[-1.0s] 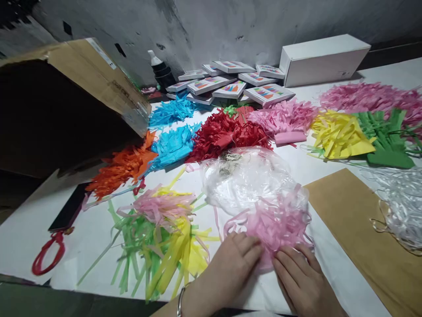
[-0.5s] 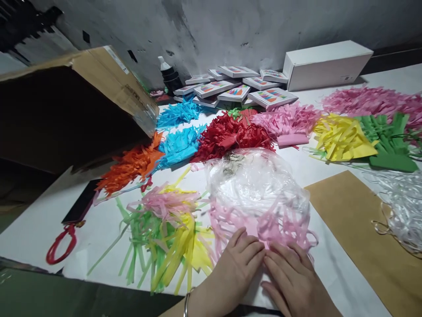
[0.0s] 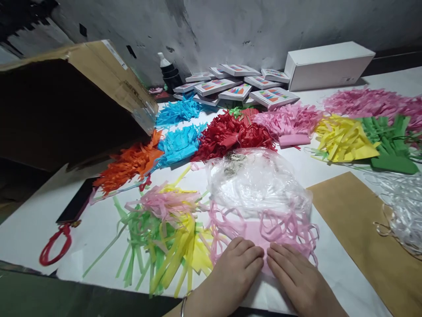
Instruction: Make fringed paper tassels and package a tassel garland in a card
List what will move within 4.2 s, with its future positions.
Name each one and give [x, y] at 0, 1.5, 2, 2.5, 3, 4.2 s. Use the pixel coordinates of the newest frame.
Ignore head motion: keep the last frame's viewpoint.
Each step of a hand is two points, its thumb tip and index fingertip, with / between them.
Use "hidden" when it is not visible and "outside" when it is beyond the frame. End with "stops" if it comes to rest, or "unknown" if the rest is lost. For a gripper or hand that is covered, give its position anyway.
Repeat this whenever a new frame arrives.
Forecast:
pink fringed tissue sheet: [262, 240] [259, 230] [260, 237] [255, 233] [257, 237] [261, 244]
left hand: [259, 266]/[266, 264] [247, 219]/[249, 223] [251, 242]/[254, 247] [244, 227]/[243, 232] [250, 236]/[247, 241] [251, 238]/[250, 246]
right hand: [286, 277]/[267, 264] [271, 249]/[258, 242] [277, 245]/[267, 250] [271, 239]/[260, 242] [273, 238]/[268, 245] [281, 247]/[272, 250]

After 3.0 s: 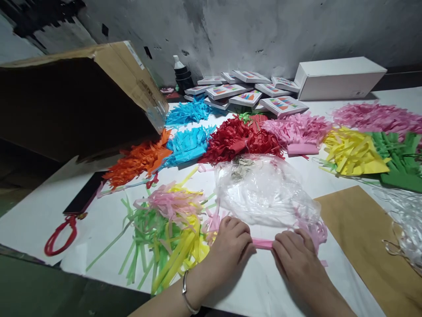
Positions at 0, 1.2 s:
pink fringed tissue sheet: [262, 244] [266, 252]
right hand: [280, 247]/[273, 253] [288, 257]/[278, 259]

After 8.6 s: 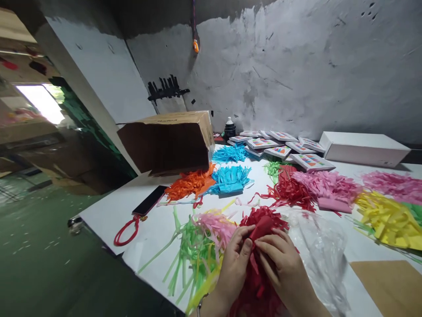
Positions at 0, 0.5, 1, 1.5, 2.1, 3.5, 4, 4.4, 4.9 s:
stack of red fringed tissue: [260, 255] [261, 259] [262, 259] [264, 260] [265, 260] [266, 241] [226, 184] [255, 170] [259, 173]
red fringed tissue sheet: hidden hidden hidden hidden hidden hidden [344, 236] [343, 249] [340, 274]
left hand: [251, 238]/[255, 228] [256, 242]/[258, 233] [258, 246]/[258, 234] [258, 246]/[260, 237] [260, 242]/[264, 237] [260, 255]/[272, 250] [226, 146]/[226, 150] [293, 184]/[284, 165] [307, 263]/[319, 260]
right hand: [262, 250]/[253, 248] [272, 241]/[264, 239] [266, 250]/[261, 246] [267, 250]/[270, 259] [280, 244]/[277, 249] [305, 233]/[291, 232] [378, 243]/[365, 244] unknown

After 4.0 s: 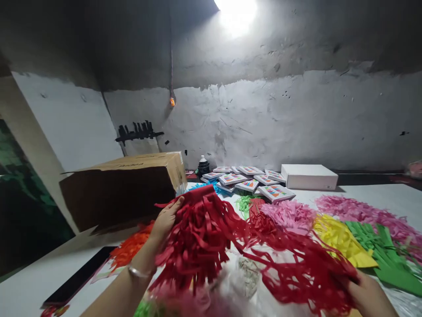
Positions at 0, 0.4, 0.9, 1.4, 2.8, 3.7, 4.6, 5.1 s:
stack of red fringed tissue: [196, 231] [228, 209] [232, 213] stops
red fringed tissue sheet: [307, 271] [303, 288] outside outside outside outside outside outside
left hand: [189, 192]/[190, 196] [251, 223]/[244, 204] outside/[274, 310] outside outside outside outside outside

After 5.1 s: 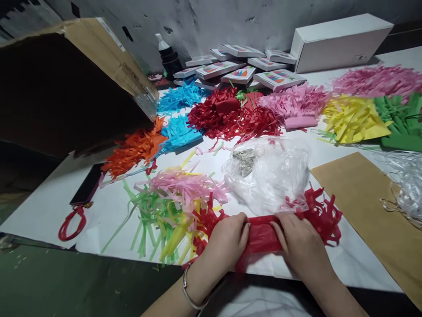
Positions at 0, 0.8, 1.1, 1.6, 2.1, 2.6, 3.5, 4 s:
red fringed tissue sheet: [262, 235] [264, 243] [261, 244] [263, 247] [260, 247] [256, 245] stops
left hand: [244, 225]/[246, 232] [254, 240]/[256, 242] [245, 223]/[244, 228] [257, 232]/[253, 221] [252, 233]/[251, 234] [251, 228]/[250, 232] [249, 225]/[245, 224] [255, 229]/[255, 232]
right hand: [278, 222]/[276, 222] [284, 245]/[269, 239] [275, 221]/[276, 231] [270, 235]/[265, 233] [266, 235]/[261, 230] [267, 237]/[256, 232] [273, 235]/[260, 230] [271, 234]/[258, 235]

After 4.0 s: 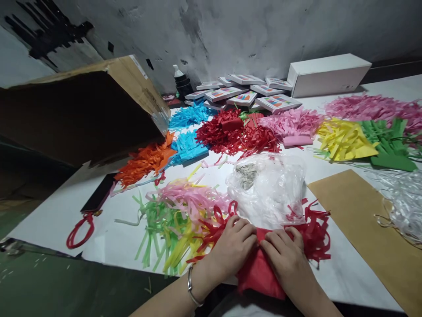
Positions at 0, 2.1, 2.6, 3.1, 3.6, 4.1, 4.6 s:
red fringed tissue sheet: [260, 255] [283, 248] [270, 241] [266, 234] [271, 226] [271, 226] [268, 231]
left hand: [257, 241]/[257, 244] [274, 262]/[287, 251] [275, 239]/[270, 244] [261, 217]/[269, 218] [260, 208]/[265, 212] [263, 208]/[269, 202] [276, 200]/[272, 200]
right hand: [272, 244]/[260, 246] [312, 266]/[291, 244] unknown

